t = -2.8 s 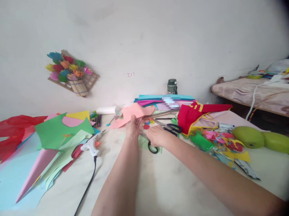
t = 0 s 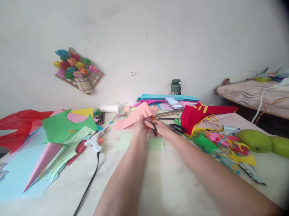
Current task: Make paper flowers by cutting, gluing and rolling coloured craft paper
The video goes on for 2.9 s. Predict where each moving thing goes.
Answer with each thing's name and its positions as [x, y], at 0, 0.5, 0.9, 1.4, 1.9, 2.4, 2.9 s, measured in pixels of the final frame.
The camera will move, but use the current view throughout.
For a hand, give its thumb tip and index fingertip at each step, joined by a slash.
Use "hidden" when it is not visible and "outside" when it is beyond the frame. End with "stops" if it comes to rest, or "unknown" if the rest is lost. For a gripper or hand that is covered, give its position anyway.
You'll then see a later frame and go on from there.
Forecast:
large salmon-pink paper sheet: [135, 116] [134, 117] [134, 118] [134, 118] [133, 120] stops

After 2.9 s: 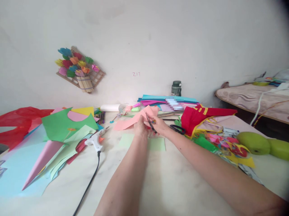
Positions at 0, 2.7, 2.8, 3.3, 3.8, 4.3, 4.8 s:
large salmon-pink paper sheet: [134, 121] [140, 137] [143, 141] [143, 146] [138, 145] [134, 145] [133, 144]
left hand: [142, 116]/[143, 118] [136, 144]/[143, 133] [140, 152]/[147, 140] [140, 134]/[141, 138] [132, 133]/[132, 136] [125, 131]/[127, 135] [122, 130]/[124, 134]

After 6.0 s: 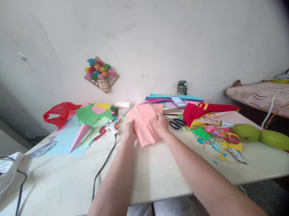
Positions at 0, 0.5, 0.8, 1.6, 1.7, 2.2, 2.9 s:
large salmon-pink paper sheet: [144, 124] [146, 125] [146, 125] [147, 125] [148, 126] [151, 128] [151, 129]
left hand: [135, 120]/[135, 118] [141, 122]/[142, 119] [141, 123]/[142, 119] [141, 123]/[141, 119] [140, 122]/[141, 119] [139, 120]/[139, 122] [139, 121]/[140, 122]

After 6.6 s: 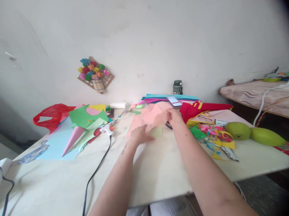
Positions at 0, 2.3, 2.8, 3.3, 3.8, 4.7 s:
large salmon-pink paper sheet: [149, 118] [136, 116] [135, 117] [133, 118] [131, 118] [134, 121]
left hand: [153, 139]/[148, 126] [133, 121]/[130, 124] [138, 116]/[142, 116] [136, 117]/[135, 115] [142, 117]/[142, 128] [121, 122]/[120, 125]
right hand: [166, 110]/[169, 109] [151, 121]/[150, 114] [145, 121]/[143, 116] [147, 126]/[147, 125] [143, 127]/[143, 124] [151, 125]/[151, 124]

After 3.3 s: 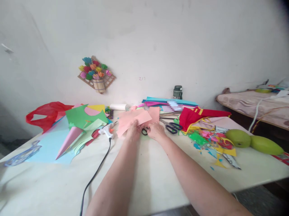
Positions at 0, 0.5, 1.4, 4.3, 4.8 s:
large salmon-pink paper sheet: [134, 120] [132, 120] [135, 123] [136, 126] [136, 126]
small black-handled scissors: [145, 131] [144, 130] [151, 128] hidden hidden
left hand: [137, 119]/[137, 118] [145, 121]/[144, 131] [122, 124]/[120, 128] unknown
right hand: [148, 129]/[148, 128] [144, 130]/[144, 127] [152, 129]/[152, 128] [154, 130]/[156, 130] [155, 131]/[154, 128]

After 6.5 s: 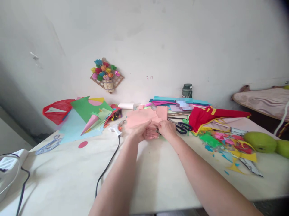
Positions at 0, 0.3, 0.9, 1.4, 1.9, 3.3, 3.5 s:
large salmon-pink paper sheet: [142, 118] [142, 124] [142, 124] [142, 124] [141, 124] [135, 122] [135, 122]
small black-handled scissors: [158, 130] [158, 131] [158, 131] [158, 130] hidden [161, 126] [164, 127]
white hot glue gun: [116, 129] [119, 128] [115, 128] [105, 128] [100, 135] stops
left hand: [152, 120]/[154, 127] [125, 123]/[118, 122] [115, 131]/[113, 127] [112, 127]/[109, 126] [154, 119]/[159, 125] [146, 119]/[144, 115] [146, 119]/[145, 118]
right hand: [159, 124]/[159, 126] [159, 126]/[160, 127] [159, 127]/[159, 128] [159, 126]/[159, 127] [161, 124]/[158, 121] [163, 129]/[164, 127] [161, 127]/[162, 128]

